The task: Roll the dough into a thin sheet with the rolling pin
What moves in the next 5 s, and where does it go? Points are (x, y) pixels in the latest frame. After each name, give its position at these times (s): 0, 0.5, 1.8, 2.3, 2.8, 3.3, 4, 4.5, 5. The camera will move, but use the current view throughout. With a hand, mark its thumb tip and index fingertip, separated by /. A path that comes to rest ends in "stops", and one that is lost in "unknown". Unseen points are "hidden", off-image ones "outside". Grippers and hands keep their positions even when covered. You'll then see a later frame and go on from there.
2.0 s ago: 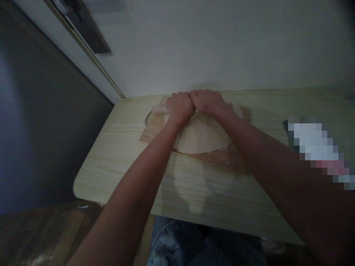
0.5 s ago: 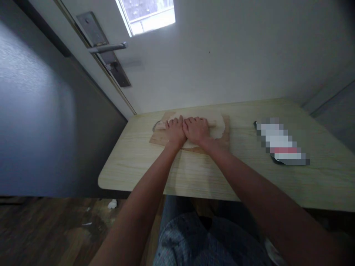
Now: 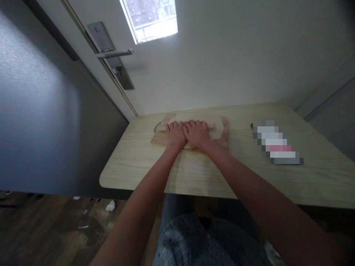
left hand: (184, 128)/(183, 126) (184, 125)/(183, 119) (184, 124)/(183, 124) (184, 124)/(183, 124) (184, 124)/(183, 124) (184, 124)/(183, 124) (184, 124)/(183, 124) (184, 124)/(183, 119) (186, 121)/(183, 115)
right hand: (185, 127)/(186, 127) (185, 125)/(186, 125) (185, 124)/(186, 124) (185, 124)/(187, 124) (185, 124)/(186, 124) (185, 124)/(187, 125) (185, 124)/(187, 125) (185, 124)/(186, 124) (185, 119)/(186, 121)

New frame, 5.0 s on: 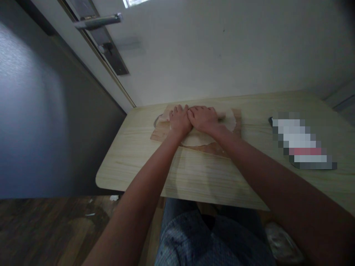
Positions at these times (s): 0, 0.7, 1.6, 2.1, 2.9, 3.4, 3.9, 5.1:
wooden rolling pin: (191, 117) (192, 112) (192, 109) (191, 119) (196, 137) (198, 127) (199, 119) (197, 132)
flat sheet of dough: (202, 126) (202, 126) (202, 126) (201, 126) (206, 146) stops
wooden cutting board with metal handle: (199, 129) (199, 129) (199, 129) (198, 129) (202, 151) stops
left hand: (190, 113)/(187, 107) (190, 104)/(188, 108) (189, 100)/(187, 104) (188, 116)/(186, 118) (192, 133)/(188, 125) (194, 118)/(192, 121) (197, 108)/(192, 112) (193, 126)/(190, 124)
right hand: (190, 112)/(191, 113) (188, 100)/(192, 105) unknown

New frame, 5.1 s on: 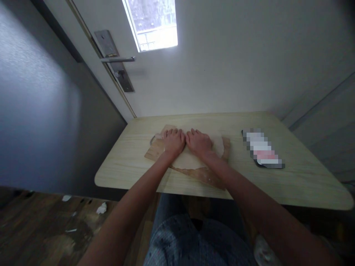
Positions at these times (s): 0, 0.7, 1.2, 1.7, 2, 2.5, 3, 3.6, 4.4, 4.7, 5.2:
wooden rolling pin: (186, 139) (207, 125) (205, 125) (205, 125) (204, 126) (204, 126) (203, 127) (204, 127) (203, 130) (194, 140) (193, 158)
flat sheet of dough: (193, 151) (193, 151) (192, 148) (192, 147) (192, 148) (192, 149) (187, 160) stops
left hand: (183, 134)/(182, 133) (157, 151)/(158, 145) (166, 144)/(165, 145) (175, 140)/(176, 140) (180, 145)/(178, 143) (178, 147)/(176, 146) (166, 163)/(160, 174) (207, 158)/(203, 142) (203, 162)/(196, 144) (189, 158)/(191, 147) (190, 158)/(188, 145)
right hand: (187, 136)/(189, 137) (219, 140)/(219, 135) (219, 140)/(218, 135) (219, 140)/(218, 135) (219, 140)/(218, 135) (219, 140)/(218, 135) (218, 141)/(217, 135) (218, 141)/(218, 135) (216, 141)/(216, 136) (211, 148)/(209, 143) (205, 164)/(204, 149)

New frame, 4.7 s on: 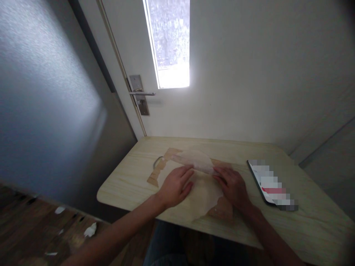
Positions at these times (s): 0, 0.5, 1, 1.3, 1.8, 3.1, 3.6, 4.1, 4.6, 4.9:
wooden rolling pin: (199, 166) (197, 183) (201, 176) (200, 172) (202, 167) (201, 175) (201, 166) (201, 161) (199, 164) (198, 167)
left hand: (193, 183)/(195, 172) (194, 183)/(193, 169) (197, 169)/(196, 158) (198, 159)/(195, 151) (196, 144)/(191, 150) (188, 165)/(188, 158) (192, 148)/(190, 150) (191, 142)/(189, 147) (187, 150)/(186, 153) (186, 159)/(185, 156)
right hand: (215, 176)/(213, 170) (208, 192)/(209, 176) (207, 176)/(207, 164) (208, 167)/(206, 158) (210, 155)/(212, 149) (211, 172)/(210, 163) (211, 157)/(211, 151) (210, 151)/(211, 149) (208, 157)/(208, 158) (207, 166)/(206, 162)

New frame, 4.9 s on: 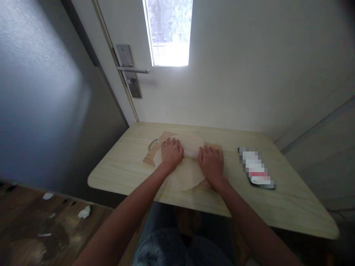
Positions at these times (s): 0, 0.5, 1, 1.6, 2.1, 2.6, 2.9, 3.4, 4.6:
wooden rolling pin: (192, 154) (191, 158) (194, 149) (195, 145) (194, 144) (192, 151) (189, 155) (192, 154) (195, 145)
left hand: (180, 145)/(180, 143) (179, 150)/(178, 144) (183, 136)/(182, 135) (186, 129)/(184, 132) (184, 131)/(182, 133) (180, 140)/(178, 139) (178, 147)/(176, 140) (179, 144)/(177, 137) (183, 133)/(181, 134)
right hand: (201, 153)/(200, 149) (188, 155)/(188, 148) (188, 139)/(190, 133) (190, 130)/(191, 130) (190, 132)/(191, 134) (187, 143)/(188, 144) (185, 149)/(186, 146) (185, 147)/(187, 142) (188, 135)/(189, 134)

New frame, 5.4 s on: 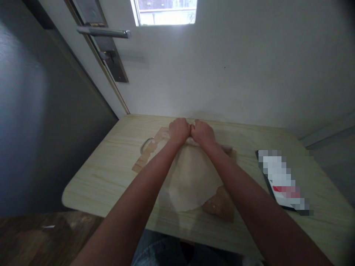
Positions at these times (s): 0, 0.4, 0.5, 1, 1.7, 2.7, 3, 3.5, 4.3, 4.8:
wooden rolling pin: (199, 142) (199, 144) (199, 145) (196, 156) (196, 153) (199, 140) (197, 144) (194, 152) (194, 153) (197, 143)
left hand: (187, 124)/(184, 126) (186, 127)/(182, 130) (186, 129)/(181, 132) (180, 141)/(177, 139) (181, 138)/(178, 136) (185, 124)/(183, 125) (184, 126)/(181, 127) (179, 141)/(176, 136) (180, 139)/(177, 137) (184, 127)/(181, 129)
right hand: (193, 125)/(195, 127) (193, 129)/(194, 130) (193, 131)/(194, 129) (189, 145)/(190, 144) (190, 141)/(191, 141) (194, 127)/(194, 129) (194, 129)/(193, 131) (188, 144)/(189, 143) (188, 143)/(190, 143) (193, 129)/(193, 132)

